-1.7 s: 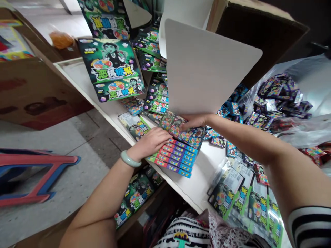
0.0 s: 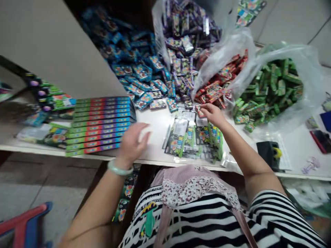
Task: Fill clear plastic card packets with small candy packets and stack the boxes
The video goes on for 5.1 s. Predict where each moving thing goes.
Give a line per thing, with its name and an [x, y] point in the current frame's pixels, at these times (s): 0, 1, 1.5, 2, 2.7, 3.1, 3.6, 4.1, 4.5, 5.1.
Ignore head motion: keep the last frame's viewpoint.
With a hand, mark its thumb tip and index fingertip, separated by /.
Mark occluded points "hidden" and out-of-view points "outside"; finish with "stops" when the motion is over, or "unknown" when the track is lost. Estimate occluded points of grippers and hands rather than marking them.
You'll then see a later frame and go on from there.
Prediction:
clear plastic card packet: [177, 136] [177, 136] [186, 124] [190, 121] [187, 127] [191, 137] [199, 145] [204, 146] [203, 147] [202, 149]
left hand: [146, 132]/[148, 124] [173, 133]/[169, 131] [175, 125]/[176, 123] [176, 126]/[178, 118] [184, 139]/[182, 138] [187, 127]/[182, 123] [195, 141]/[192, 128] [200, 136]/[196, 134] [202, 133]/[196, 134] [199, 144]/[199, 141]
right hand: [201, 110]/[198, 108] [179, 129]/[179, 117] [186, 125]/[187, 122] [197, 117]/[190, 117] [195, 131]/[198, 131] [198, 146]/[202, 144] [206, 140]/[206, 129] [213, 137]/[212, 136] [208, 135]/[210, 135] [210, 142]/[212, 143]

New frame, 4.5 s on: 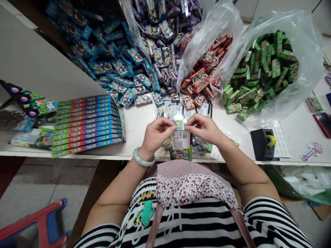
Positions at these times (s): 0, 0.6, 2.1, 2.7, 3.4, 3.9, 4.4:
clear plastic card packet: [180, 141] [180, 143] [186, 140] [182, 140] [178, 135] [168, 120] [171, 130]
green candy packets: hidden hidden hidden hidden hidden [240, 115] [242, 108]
left hand: [177, 126]/[173, 127] [173, 138]/[175, 134] [179, 129]/[177, 127] [177, 128]/[178, 128] [169, 123]/[168, 118] [155, 122]/[148, 118] [155, 126]/[148, 120]
right hand: [184, 128]/[187, 128] [186, 135]/[189, 136] [233, 129]/[234, 129] [182, 124]/[185, 124] [196, 120]/[194, 119] [238, 118]/[238, 116] [234, 113]/[245, 106]

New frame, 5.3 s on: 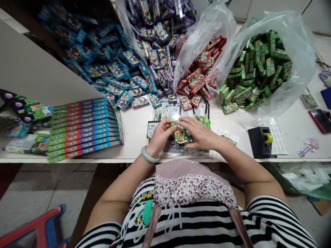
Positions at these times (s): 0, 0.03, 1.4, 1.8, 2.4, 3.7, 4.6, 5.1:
clear plastic card packet: [171, 132] [171, 133] [175, 133] [171, 131] [167, 128] [167, 130] [158, 127] [161, 128]
green candy packets: [180, 135] [181, 136] [189, 131] hidden hidden hidden hidden hidden
red candy packets: hidden hidden hidden [197, 101] [195, 102] [173, 123] hidden hidden
purple candy packets: hidden hidden hidden hidden hidden hidden [175, 91] [184, 116]
left hand: [179, 127]/[175, 124] [179, 127]/[175, 124] [172, 144]/[170, 121] [171, 143]/[167, 121] [164, 139]/[158, 119] [164, 142]/[158, 120] [154, 137]/[141, 116] [159, 139]/[149, 118]
right hand: [185, 146]/[175, 123] [185, 145]/[176, 123] [192, 139]/[185, 125] [180, 139]/[176, 124] [195, 107]/[194, 104] [174, 136]/[166, 125] [175, 90]/[178, 90] [182, 114]/[179, 108]

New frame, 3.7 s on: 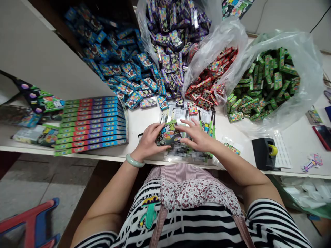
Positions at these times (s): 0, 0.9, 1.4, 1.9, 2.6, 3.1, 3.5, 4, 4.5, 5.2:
clear plastic card packet: [172, 134] [160, 129] [165, 130] [168, 132] [170, 136] [169, 134] [161, 130] [154, 129] [161, 131] [174, 138]
purple candy packets: hidden [183, 96] [189, 121] [188, 124] [184, 127] hidden hidden hidden hidden hidden
blue candy packets: hidden hidden hidden hidden hidden [159, 87] [159, 87] [161, 80] [188, 124] [185, 136]
left hand: [169, 146]/[165, 123] [159, 140]/[149, 118] [164, 142]/[157, 121] [166, 144]/[162, 123] [167, 149]/[165, 126] [168, 148]/[163, 125] [162, 144]/[152, 122] [155, 142]/[143, 121] [162, 143]/[154, 122] [170, 150]/[168, 128]
right hand: [180, 141]/[173, 129] [183, 95]/[185, 95] [188, 119]/[185, 113] [191, 130]/[184, 119] [185, 134]/[177, 119] [177, 143]/[173, 121] [164, 96]/[164, 94] [160, 83]/[164, 82] [185, 132]/[185, 120] [187, 146]/[178, 133]

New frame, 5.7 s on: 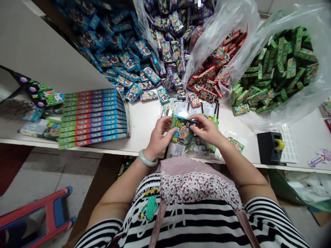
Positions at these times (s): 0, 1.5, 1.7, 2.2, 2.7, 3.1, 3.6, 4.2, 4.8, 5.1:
clear plastic card packet: [181, 135] [173, 142] [171, 142] [174, 143] [178, 140] [180, 138] [182, 139] [177, 139] [175, 139] [154, 126]
blue candy packets: [184, 121] [172, 129] [171, 130] [172, 128] hidden hidden hidden hidden hidden hidden
left hand: [177, 130]/[172, 117] [166, 128]/[164, 130] [162, 134]/[165, 134] [167, 136]/[167, 128] [170, 129]/[170, 127] [173, 126]/[172, 122] [175, 127]/[173, 125] [174, 127]/[173, 127] [173, 131]/[170, 124] [152, 142]/[155, 137]
right hand: [190, 127]/[187, 121] [175, 127]/[180, 128] [177, 132]/[179, 133] [181, 135]/[182, 136] [201, 131]/[198, 125] [239, 136]/[237, 135] [237, 131]/[239, 132] [177, 123]/[180, 124] [177, 120]/[178, 117] [175, 115]/[175, 126]

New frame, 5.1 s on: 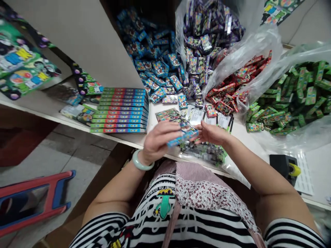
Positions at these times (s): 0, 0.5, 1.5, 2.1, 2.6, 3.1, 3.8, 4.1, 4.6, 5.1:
clear plastic card packet: [177, 127] [157, 111] [108, 103] [110, 112] [115, 114] hidden hidden hidden hidden hidden
open display box of candy packs: [122, 110] [122, 110] [122, 110] [122, 110] [121, 114] [123, 111] [130, 111] [128, 111] [129, 109] [130, 109]
left hand: [174, 141]/[179, 136] [115, 124]/[120, 114] [105, 115]/[113, 113] [98, 106]/[99, 104] [103, 107]/[108, 105] [101, 105]/[106, 104] [110, 111]/[109, 108] [103, 118]/[103, 112] [121, 122]/[123, 123] [125, 112]/[122, 104]
right hand: [195, 120]/[192, 130] [165, 111]/[166, 105] [128, 104]/[114, 100] [122, 113]/[113, 107] [122, 123]/[119, 107] [125, 117]/[125, 104] [135, 130]/[131, 125] [136, 132]/[134, 127] stops

